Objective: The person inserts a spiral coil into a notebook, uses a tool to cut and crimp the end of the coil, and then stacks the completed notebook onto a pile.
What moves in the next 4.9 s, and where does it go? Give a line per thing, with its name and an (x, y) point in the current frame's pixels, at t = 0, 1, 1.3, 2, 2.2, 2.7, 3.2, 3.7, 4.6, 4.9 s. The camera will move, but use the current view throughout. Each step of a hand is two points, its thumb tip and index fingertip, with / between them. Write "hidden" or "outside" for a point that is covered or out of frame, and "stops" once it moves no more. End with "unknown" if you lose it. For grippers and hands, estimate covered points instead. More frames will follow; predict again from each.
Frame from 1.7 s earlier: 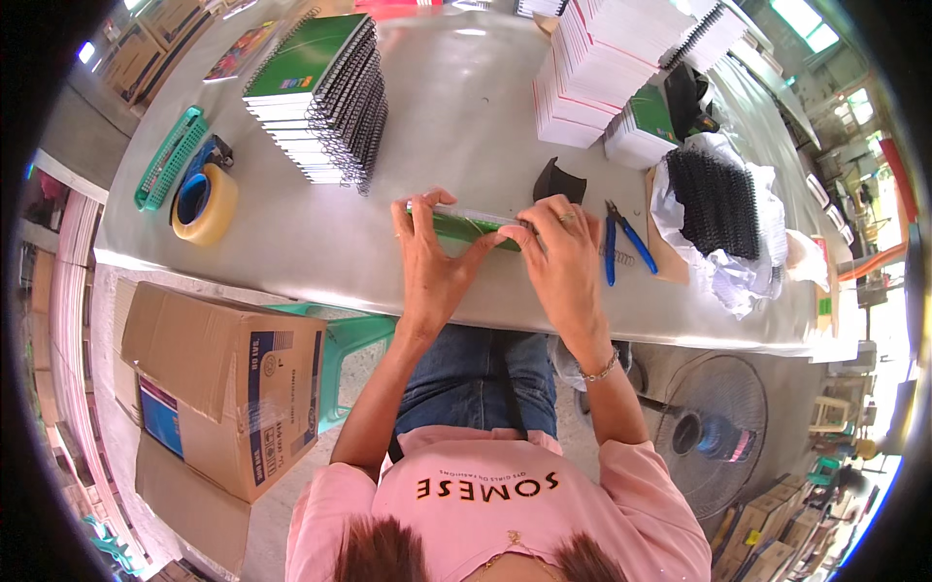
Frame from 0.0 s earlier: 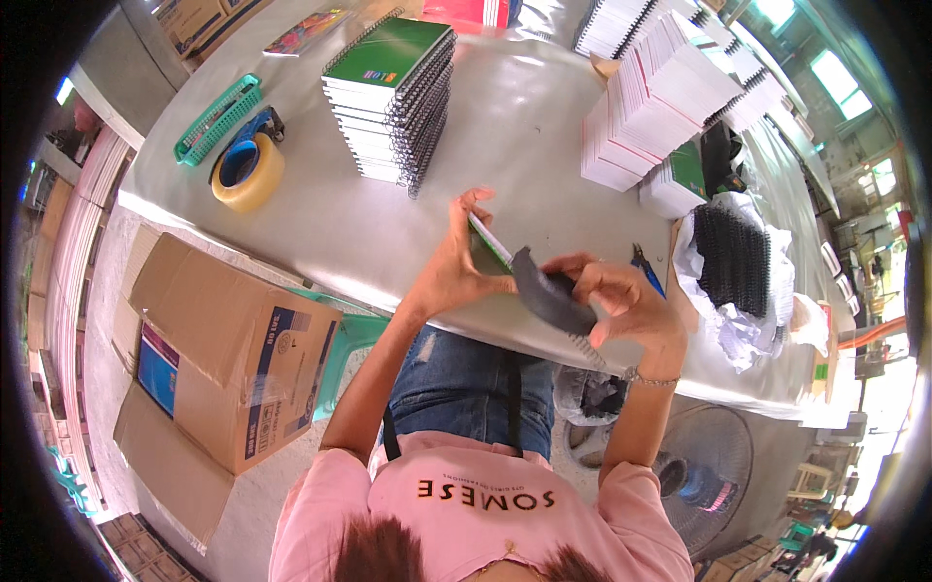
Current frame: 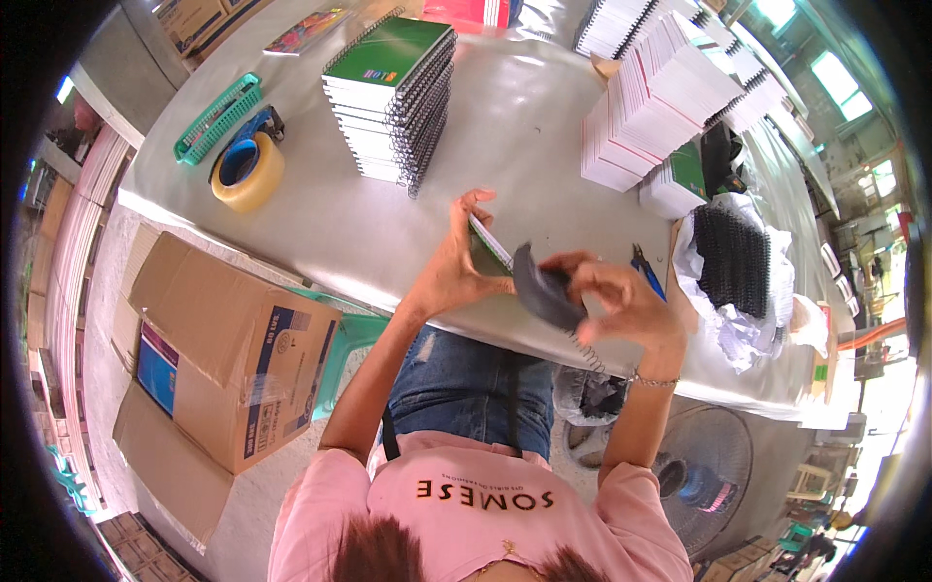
green notebook: (492, 253) (523, 272) (527, 272) (532, 264) (535, 264) (536, 262) (536, 258) (539, 255) outside (386, 15)
curved black pad: (548, 290) (556, 235) (549, 245) (582, 216) stops
blue-handled pliers: (645, 268) (645, 268) (645, 268) (645, 268) (661, 293) (540, 298) (510, 296) (507, 292) (639, 264) (640, 267)
black spiral coil: (577, 338) (546, 282) (543, 275) (549, 254) (549, 254) (550, 250) (547, 242) (538, 234) (461, 73) (425, 13)
left hand: (524, 294)/(485, 192) (517, 271)/(503, 200) (510, 258)/(508, 207) (513, 247)/(502, 234) (514, 248)/(506, 235) (510, 250)/(504, 235) (500, 248)/(504, 236) (482, 255)/(498, 235) outside outside
right hand: (580, 327)/(578, 295) (564, 254)/(570, 249) (576, 255)/(567, 251) (627, 291)/(659, 264) (642, 294)/(676, 271) (518, 336)/(557, 279) (494, 332)/(523, 277) (494, 330)/(517, 281) (626, 279)/(646, 256) (628, 281)/(646, 259)

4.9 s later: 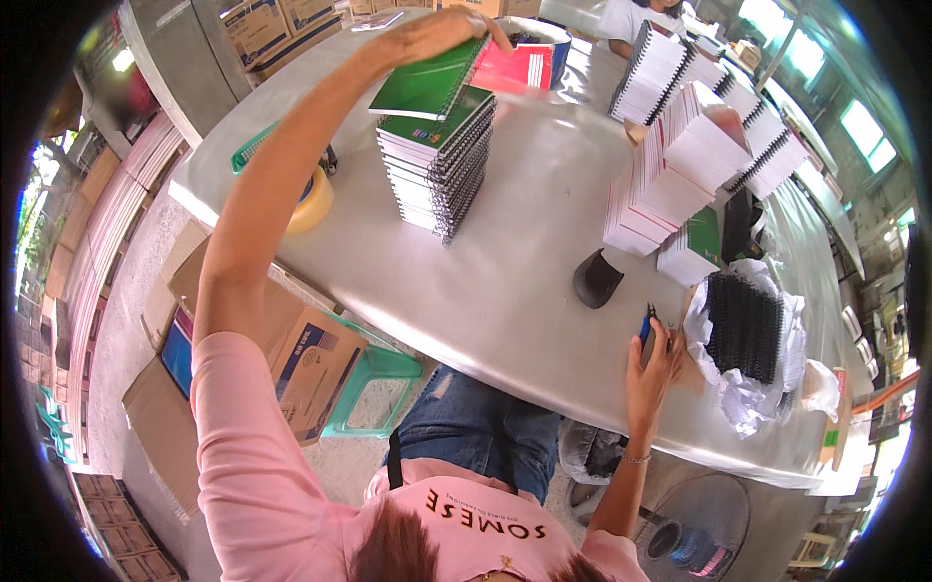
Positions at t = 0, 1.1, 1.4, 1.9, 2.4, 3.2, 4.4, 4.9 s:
green notebook: (428, 79) (418, 119) (436, 109) stops
green notebook: (702, 234) (702, 234) (696, 228) (671, 267) (543, 297) (510, 313) stops
black spiral coil: (463, 79) (448, 125) (453, 124) (464, 122) stops
left hand: (495, 28)/(498, 52) (487, 78)/(498, 82) (539, 117)/(559, 111) (640, 262)/(648, 237) (516, 276)/(529, 266) (489, 269)/(505, 248) outside outside
right hand: (637, 341)/(656, 321) (727, 243)/(730, 236) (702, 238)/(707, 246) (665, 298)/(671, 298) (743, 336)/(759, 338) (778, 318)/(791, 308) (814, 401)/(819, 382) (829, 417)/(831, 394)

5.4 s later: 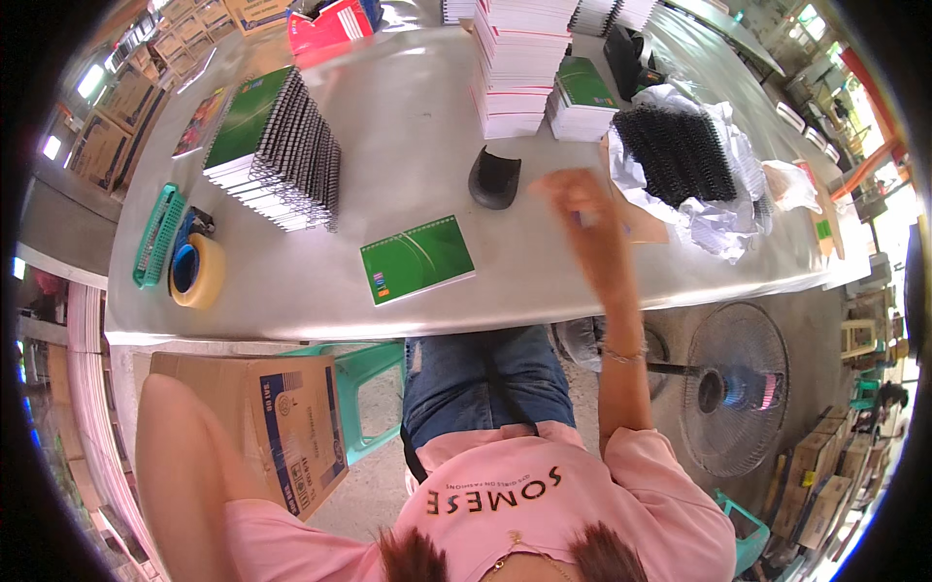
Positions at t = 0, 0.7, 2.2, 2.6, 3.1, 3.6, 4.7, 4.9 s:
green notebook: (417, 259) (420, 264) (451, 252) (451, 253) stops
black spiral coil: hidden hidden hidden hidden hidden (716, 167) (554, 237) (555, 242)
right hand: (556, 198)/(548, 185) (445, 270)/(432, 222) (597, 153)/(584, 126) (665, 123)/(677, 120) (663, 172)/(674, 165) (713, 147)/(715, 142) (544, 247)/(547, 228) (542, 250)/(543, 233)

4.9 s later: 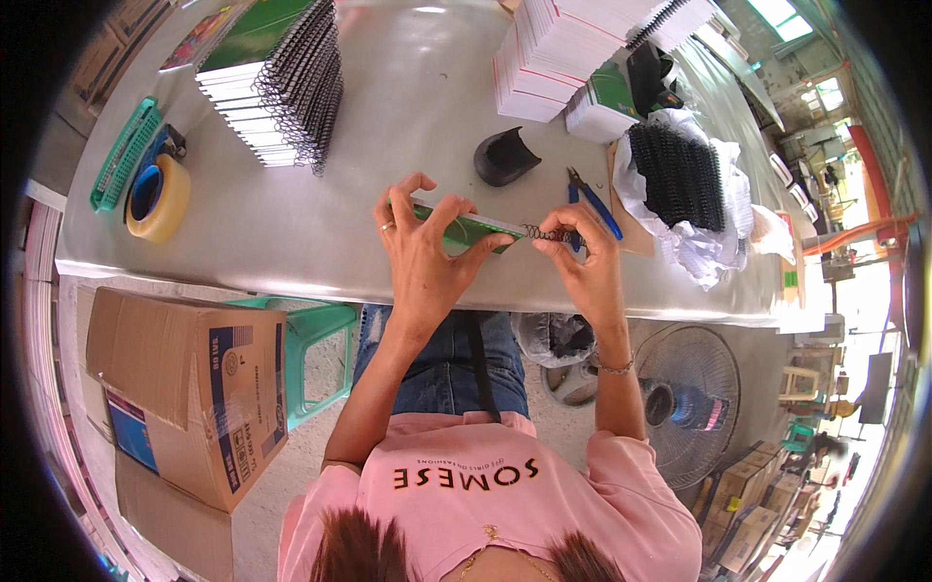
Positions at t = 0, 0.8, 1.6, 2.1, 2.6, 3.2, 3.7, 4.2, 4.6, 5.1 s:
green notebook: (465, 230) (463, 225) (435, 220) (429, 218) (437, 221) (444, 229) (447, 230) stops
curved black pad: (505, 157) (505, 157) (525, 207) (507, 221) (510, 202) (486, 217) (483, 220) (476, 205) (479, 220) (464, 177)
black spiral coil: (558, 234) (567, 233) (534, 253) (526, 258) (527, 264) (518, 265) (510, 256) (493, 247) (491, 246) (479, 229)
left hand: (503, 241)/(467, 215) (493, 228)/(445, 184) (463, 237)/(398, 172) (461, 239)/(382, 153) (460, 247)/(397, 157) (462, 253)/(410, 170) (464, 250)/(417, 176) (461, 251)/(418, 173) (463, 249)/(422, 173) (463, 238)/(423, 171)
right hand: (542, 240)/(548, 223) (535, 224)/(539, 218) (580, 216)/(548, 206) (518, 239)/(518, 224) (516, 237)/(524, 219) (508, 246)/(513, 228) (527, 244)/(513, 226) (491, 232)/(498, 211) (505, 226)/(500, 214) (479, 204)/(486, 172)

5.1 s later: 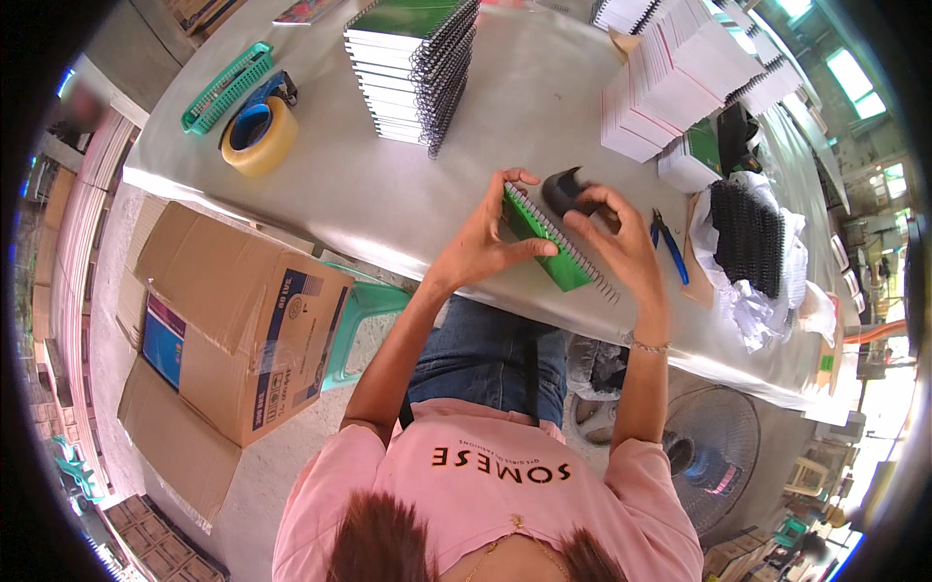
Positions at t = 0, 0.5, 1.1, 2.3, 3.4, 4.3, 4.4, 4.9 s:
green notebook: (546, 239) (559, 226) (560, 230) (412, 8) stops
green notebook: (703, 145) (703, 145) (703, 145) (703, 145) (703, 145) (612, 192) (586, 207) (513, 228)
curved black pad: (566, 194) (601, 185) stops
blue-handled pliers: (666, 240) (668, 241) (536, 263) (660, 250) stops
black spiral coil: (566, 244) (573, 213) (572, 218) hidden (450, 10) stops
left hand: (555, 248)/(530, 179) (533, 207)/(523, 193) (525, 222)/(532, 209) outside/(351, 0) outside/(316, 15) (614, 200)/(607, 166) (577, 207)/(582, 179) (547, 252)/(530, 221)
right hand: (574, 221)/(584, 194) (654, 249)/(680, 228) (522, 292)/(546, 245) (649, 253)/(655, 231) (720, 150)/(723, 150) (682, 223)/(682, 225) (737, 236)/(743, 236) (758, 267)/(769, 261)

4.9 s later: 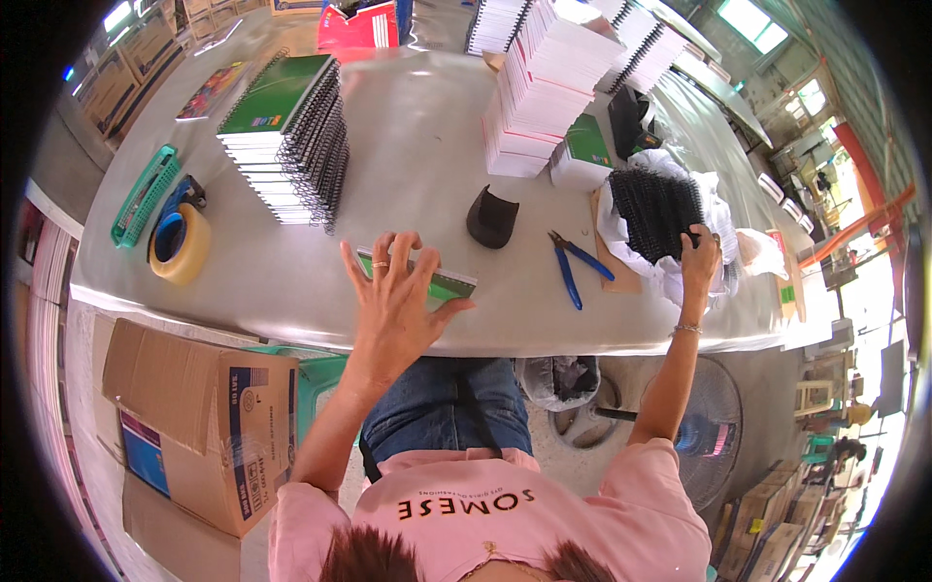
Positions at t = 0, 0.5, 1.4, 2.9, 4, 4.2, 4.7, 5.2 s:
green notebook: (422, 279) (426, 284) (430, 271) (432, 269) (445, 258) (446, 257) (452, 261) (460, 273)
curved black pad: (492, 218) (492, 218) (492, 218) (492, 218) (495, 277) (520, 277) (497, 276) (510, 267)
black spiral coil: hidden (712, 228) (560, 295) (493, 275) (515, 320) (514, 322) (519, 320) (514, 309)
left hand: (456, 295)/(430, 271) (477, 296)/(437, 275) (475, 288)/(444, 267) (457, 278)/(435, 259) (463, 296)/(408, 240) (467, 296)/(411, 239) (470, 298)/(417, 240) (473, 303)/(426, 242)
right hand: (684, 236)/(694, 226) (706, 225)/(711, 223) (559, 262)/(562, 241) (487, 271)/(495, 263) (523, 277)/(514, 271) (544, 281)/(531, 269) (527, 275)/(525, 270) (534, 266)/(534, 269)

